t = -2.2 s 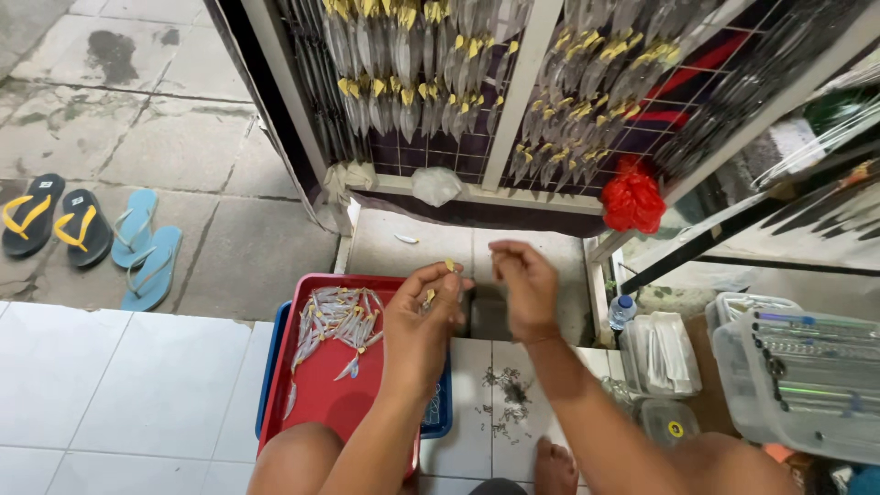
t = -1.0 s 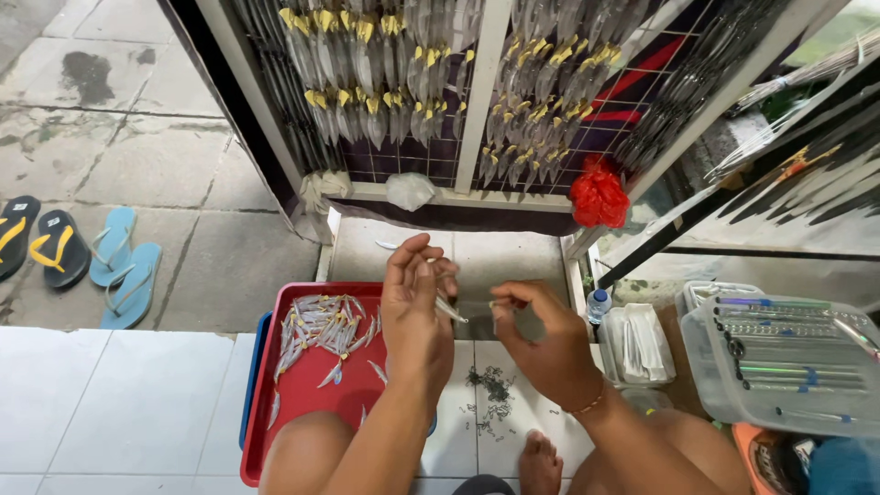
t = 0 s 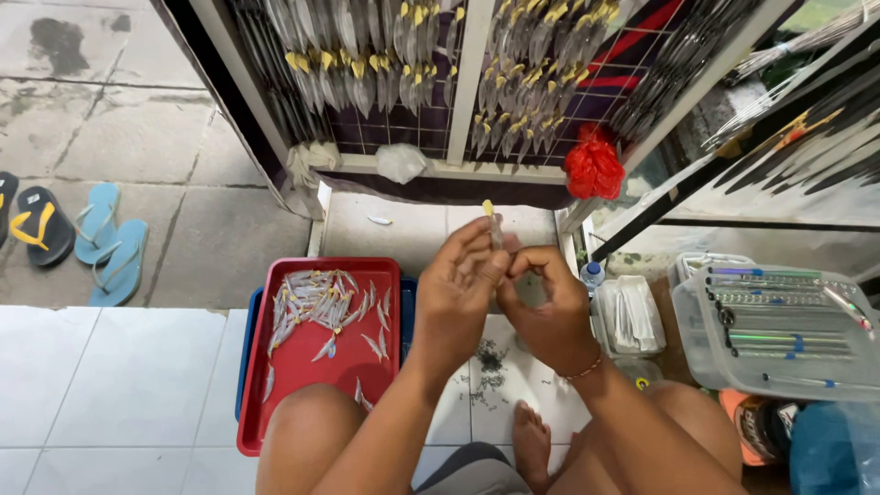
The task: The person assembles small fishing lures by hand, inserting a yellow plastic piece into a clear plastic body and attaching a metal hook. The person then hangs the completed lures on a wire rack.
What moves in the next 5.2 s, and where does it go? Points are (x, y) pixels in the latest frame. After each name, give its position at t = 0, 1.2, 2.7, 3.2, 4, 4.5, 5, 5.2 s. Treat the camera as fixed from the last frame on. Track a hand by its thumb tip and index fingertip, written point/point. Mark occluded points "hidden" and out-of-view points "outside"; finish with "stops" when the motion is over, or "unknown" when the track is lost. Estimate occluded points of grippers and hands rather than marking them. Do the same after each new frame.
string of clear lures with yellow tips: (494, 228) (408, 214) (511, 274) (529, 260) (509, 273) (495, 275) (465, 291) (449, 290)
clear lure with yellow tip: hidden hidden hidden hidden (442, 241) (462, 258) (450, 259) (437, 256)
left hand: (506, 257)/(495, 220) (419, 236)/(418, 211) (379, 342)/(370, 349) (352, 379)/(356, 379) (427, 245)/(411, 222) (442, 257)/(434, 228) (447, 249)/(446, 232) (452, 245)/(462, 245)
right hand: (502, 277)/(515, 275) (487, 404)/(488, 413) (540, 247)/(528, 245) (555, 243)/(549, 241) (523, 249)/(519, 248) (510, 257)/(517, 261) (481, 282)/(484, 281) (456, 288)/(473, 280)

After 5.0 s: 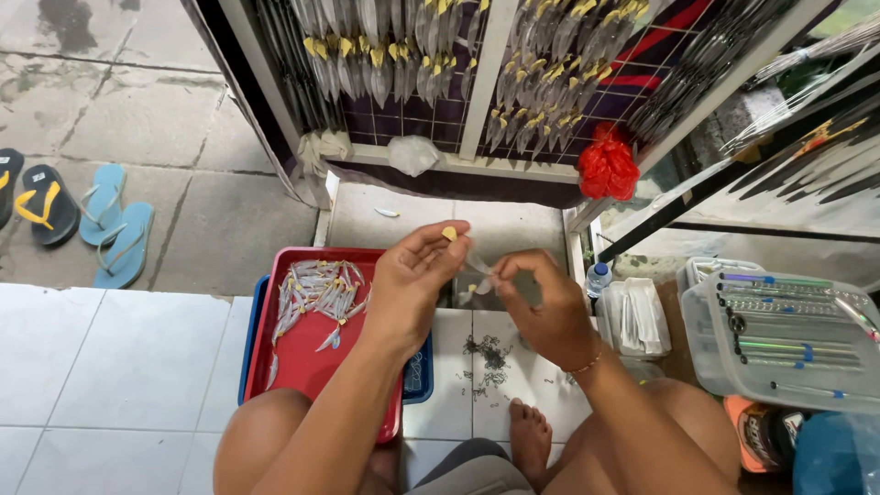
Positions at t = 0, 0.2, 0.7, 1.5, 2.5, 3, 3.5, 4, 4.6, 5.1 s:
string of clear lures with yellow tips: (481, 286) (465, 284) (428, 247) (451, 256) (499, 274) (537, 272) (564, 263) (539, 272) (482, 285) (434, 233)
clear lure with yellow tip: hidden hidden hidden hidden hidden hidden (370, 303) (496, 251) (457, 241) hidden
left hand: (466, 243)/(464, 226) (472, 239)/(481, 239) (423, 238)/(443, 236) (460, 248)/(461, 247) (506, 276)/(503, 273) (365, 346)/(349, 357) (384, 300)/(371, 302) (492, 252)/(499, 238) (466, 232)/(475, 239) (437, 223)/(456, 225)
right hand: (498, 277)/(501, 277) (470, 282)/(489, 275) (508, 400)/(510, 401) (494, 315)/(499, 305) (516, 271)/(508, 276) (557, 258)/(552, 264) (582, 243)/(570, 252) (557, 252)/(562, 279) (510, 265)/(527, 270) (481, 391)/(480, 385)

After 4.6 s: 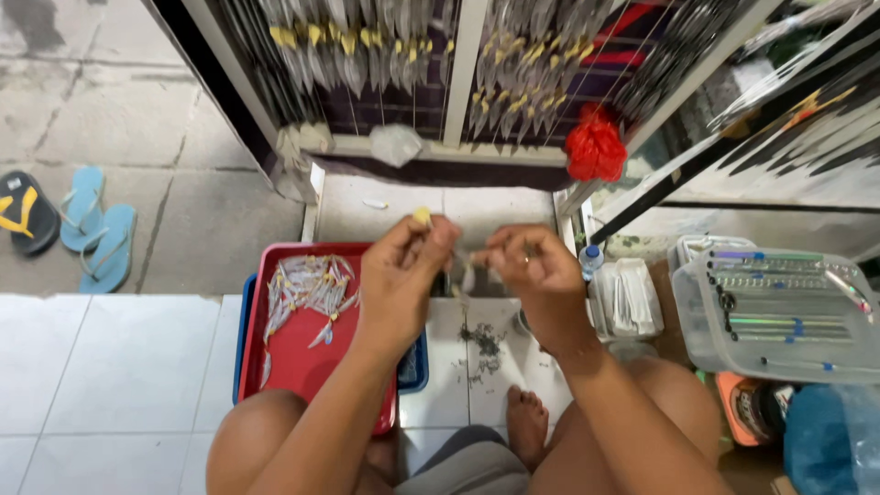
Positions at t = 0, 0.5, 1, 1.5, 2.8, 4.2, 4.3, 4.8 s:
string of clear lures with yellow tips: (466, 279) (410, 230) (387, 220) (389, 216) (420, 216) (472, 253) (472, 257) (448, 3)
left hand: (445, 227)/(456, 234) (412, 220)/(434, 221) (392, 221)/(411, 215) (395, 218)/(414, 214) (430, 228)/(433, 213) (486, 240)/(485, 224) (487, 240)/(485, 226) outside
right hand: (495, 258)/(512, 262) (479, 381)/(478, 375) (492, 387)/(490, 385) (479, 376)/(477, 375) (485, 323)/(493, 333) (495, 233)/(493, 220) (494, 233)/(492, 220) (544, 257)/(541, 219)

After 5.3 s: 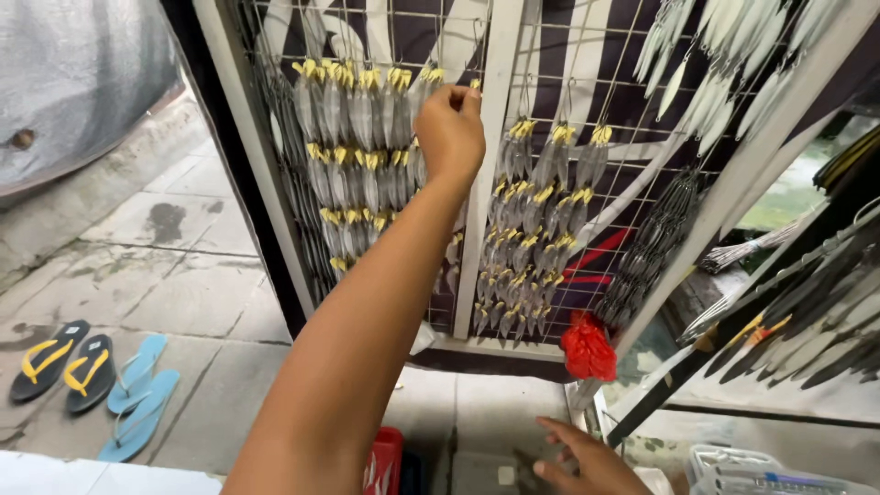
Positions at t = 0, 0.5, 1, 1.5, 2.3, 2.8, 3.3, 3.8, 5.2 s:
string of clear lures with yellow tips: hidden hidden hidden hidden hidden (374, 462) (426, 420) (439, 457) (501, 482)
left hand: (470, 91)/(477, 100) (461, 80)/(467, 94) (449, 178)/(455, 174) outside outside (376, 452)/(381, 461) (420, 426)/(427, 423) (434, 466)/(440, 456) outside
right hand: (539, 467)/(539, 420) (536, 469)/(534, 421) (535, 480)/(533, 428) outside/(527, 484) outside outside outside (478, 455)/(475, 445) (508, 461)/(499, 461)

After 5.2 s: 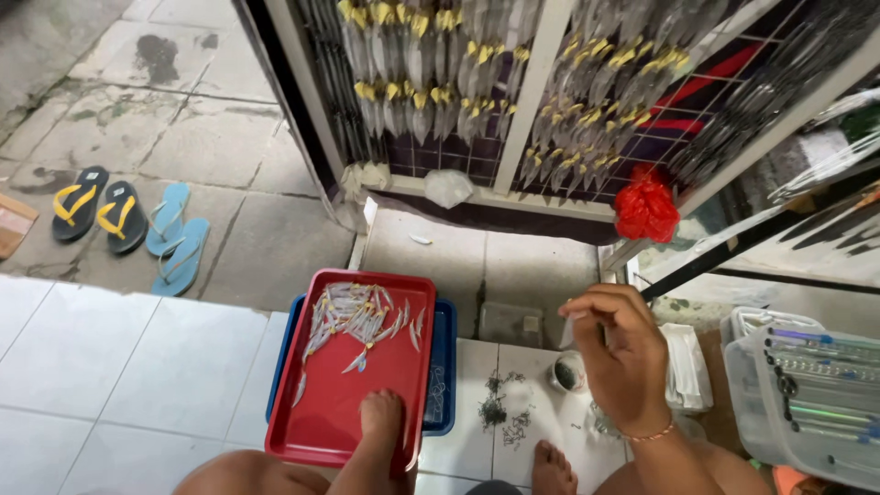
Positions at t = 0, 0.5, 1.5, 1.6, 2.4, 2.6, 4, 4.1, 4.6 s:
string of clear lures with yellow tips: (568, 330) (553, 330) (507, 307) (492, 292) (439, 261) (448, 266) (551, 316) (575, 312) (573, 302)
clear lure with yellow tip: hidden (451, 305) (488, 269) (477, 264) hidden hidden hidden hidden hidden
left hand: (387, 413)/(385, 402) (464, 318)/(469, 316) (508, 287)/(495, 263) (499, 282)/(489, 259) (449, 271)/(449, 256) (449, 274)/(451, 265) (453, 271)/(456, 267) (414, 285)/(422, 297) (407, 353)/(423, 321)
right hand: (578, 311)/(567, 309) (562, 311)/(551, 310) (527, 298)/(526, 281) (515, 290)/(512, 290) (513, 393)/(515, 399) (514, 378)/(528, 386) (582, 306)/(569, 305) (600, 301)/(593, 300) (609, 302)/(599, 304)

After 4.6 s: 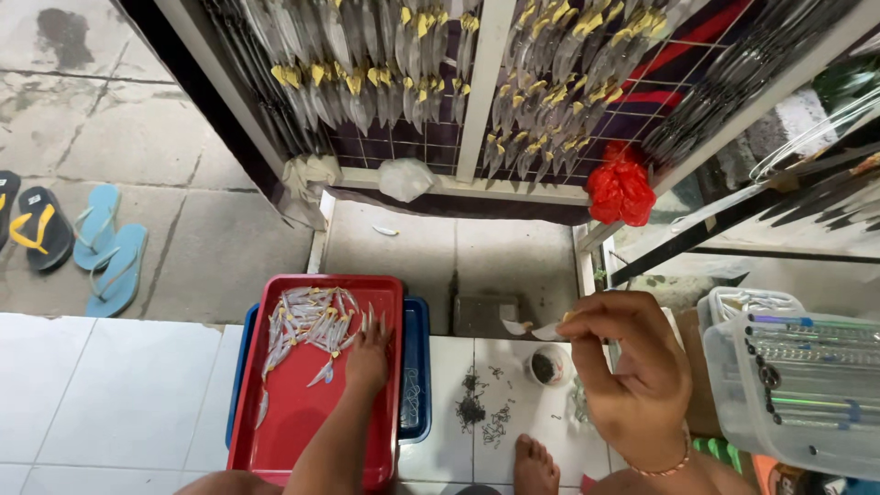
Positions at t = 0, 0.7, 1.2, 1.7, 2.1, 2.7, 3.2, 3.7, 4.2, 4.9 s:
string of clear lures with yellow tips: (538, 330) (534, 357) (519, 374) (501, 369) (468, 367) (383, 311) (404, 310) (453, 331) (474, 343) (549, 362)
clear lure with yellow tip: hidden hidden (476, 316) (469, 335) (444, 317) hidden hidden hidden hidden hidden
left hand: (375, 356)/(391, 320) (355, 375)/(348, 369) (474, 296)/(440, 248) (455, 315)/(426, 269) (448, 310)/(419, 269) (394, 317)/(363, 274) (422, 324)/(382, 274) (467, 348)/(421, 291) (494, 356)/(463, 308) (343, 373)/(328, 363)
right hand: (578, 327)/(567, 333) (566, 339)/(549, 343) (531, 348)/(517, 346) (520, 355)/(503, 357) (491, 341)/(492, 324) (485, 386)/(483, 384) (493, 362)/(497, 360) (474, 326)/(470, 317) (500, 339)/(496, 335) (594, 326)/(585, 323)

